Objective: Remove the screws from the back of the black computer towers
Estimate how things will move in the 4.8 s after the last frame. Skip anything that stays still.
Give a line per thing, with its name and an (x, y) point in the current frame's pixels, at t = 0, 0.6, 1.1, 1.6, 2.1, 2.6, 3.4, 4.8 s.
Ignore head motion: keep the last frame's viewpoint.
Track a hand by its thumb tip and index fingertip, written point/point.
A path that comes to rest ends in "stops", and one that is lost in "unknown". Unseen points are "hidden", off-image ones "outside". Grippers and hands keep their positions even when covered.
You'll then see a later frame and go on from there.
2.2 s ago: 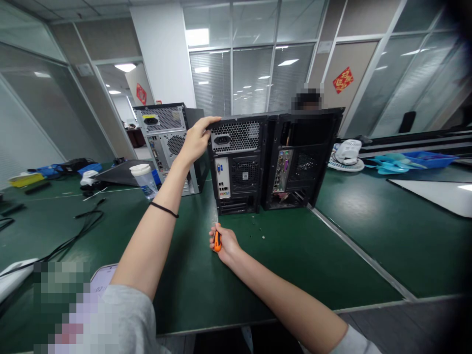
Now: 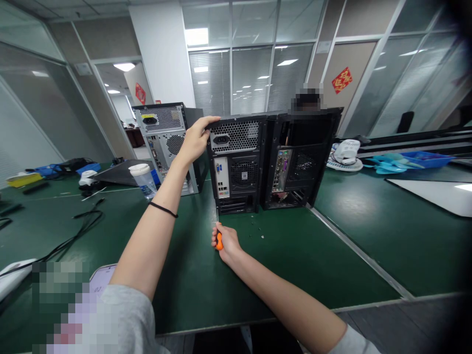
orange-handled screwdriver: (219, 237) (218, 236) (218, 236) (218, 236) (218, 235) (218, 234) (220, 233) (310, 267)
left hand: (208, 132)/(221, 120) (208, 131)/(221, 121) (208, 132)/(221, 121) (207, 133)/(221, 121) (207, 132)/(220, 120) (207, 133)/(221, 121) (207, 133)/(221, 121) (256, 237)/(253, 236)
right hand: (215, 220)/(217, 229) (217, 222)/(215, 228) (218, 222)/(214, 227) (218, 222)/(214, 226) (218, 223)/(213, 226) (218, 223)/(214, 225) (219, 222)/(214, 223) (310, 274)/(304, 268)

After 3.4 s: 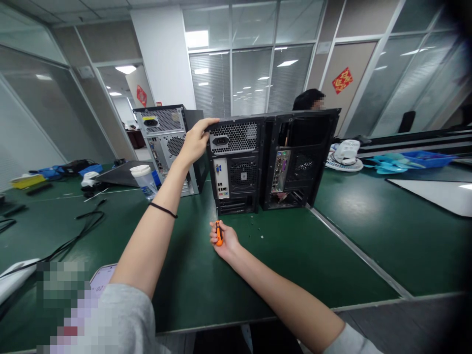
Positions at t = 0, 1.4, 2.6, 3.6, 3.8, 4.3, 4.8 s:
orange-handled screwdriver: (219, 233) (308, 266) (277, 209) (273, 213) (271, 212) (255, 205) (266, 194)
small screw: hidden hidden (237, 206) (236, 209) (235, 208) (224, 197) (240, 173)
left hand: (207, 135)/(220, 122) (255, 236)/(252, 236) (239, 210)/(232, 206) (238, 210)/(233, 206) (236, 209)/(232, 206) (224, 196)/(222, 195) (210, 160)/(215, 158)
right hand: (219, 222)/(213, 223) (308, 273)/(302, 268) (280, 210)/(274, 204) (281, 213)/(269, 210) (280, 213)/(267, 210) (262, 209)/(254, 202) (269, 199)/(264, 191)

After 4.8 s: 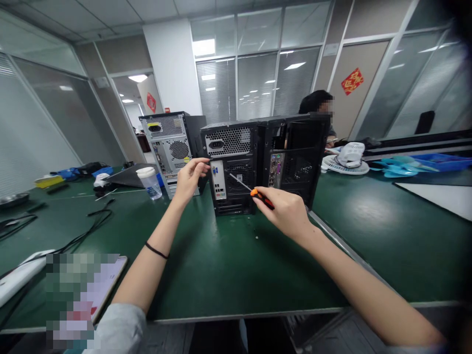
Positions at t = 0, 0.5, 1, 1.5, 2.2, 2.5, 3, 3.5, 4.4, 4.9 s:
orange-handled screwdriver: (254, 194) (270, 181) (278, 171) (268, 154) (268, 153) (268, 152) (268, 149) (269, 150) (269, 151) (264, 174)
small screw: (230, 174) (257, 157) (274, 137) hidden hidden hidden hidden hidden hidden hidden
left hand: (203, 163)/(209, 161) (206, 138)/(211, 122) (218, 133)/(218, 126) (222, 130)/(220, 128) (226, 134)/(225, 125) (225, 134)/(225, 125) (226, 134)/(225, 126) (246, 136)/(231, 124) (256, 130)/(238, 118) (256, 130)/(239, 118)
right hand: (256, 198)/(253, 191) (265, 180)/(269, 185) (273, 168)/(278, 170) (256, 157)/(268, 157) (256, 156)/(265, 154) (255, 155)/(265, 153) (255, 151)/(266, 151) (255, 151)/(267, 151) (256, 151)/(267, 153) (258, 163)/(259, 171)

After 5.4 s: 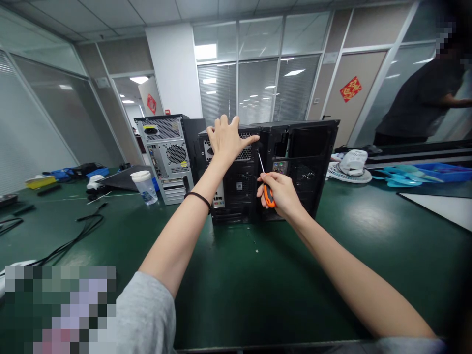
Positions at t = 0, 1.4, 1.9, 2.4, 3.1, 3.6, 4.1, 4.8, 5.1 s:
orange-handled screwdriver: (266, 185) (271, 178) (273, 173) (272, 166) stops
right hand: (259, 173)/(260, 180) (258, 168)/(270, 168) (262, 159)/(269, 159) (263, 155)/(267, 157) (262, 162)/(260, 159) (264, 157)/(271, 161) (267, 159)/(272, 159) (266, 159)/(265, 157) (264, 160)/(262, 158)

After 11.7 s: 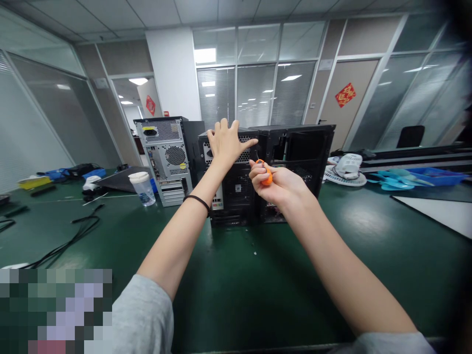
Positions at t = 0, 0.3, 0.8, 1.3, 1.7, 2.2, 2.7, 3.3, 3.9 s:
right hand: (258, 169)/(253, 159) (262, 167)/(259, 161) (258, 167)/(270, 167) (261, 165)/(267, 164) (261, 164)/(261, 161) (261, 164)/(256, 160) (262, 165)/(254, 157) (260, 164)/(266, 165) (264, 163)/(271, 163)

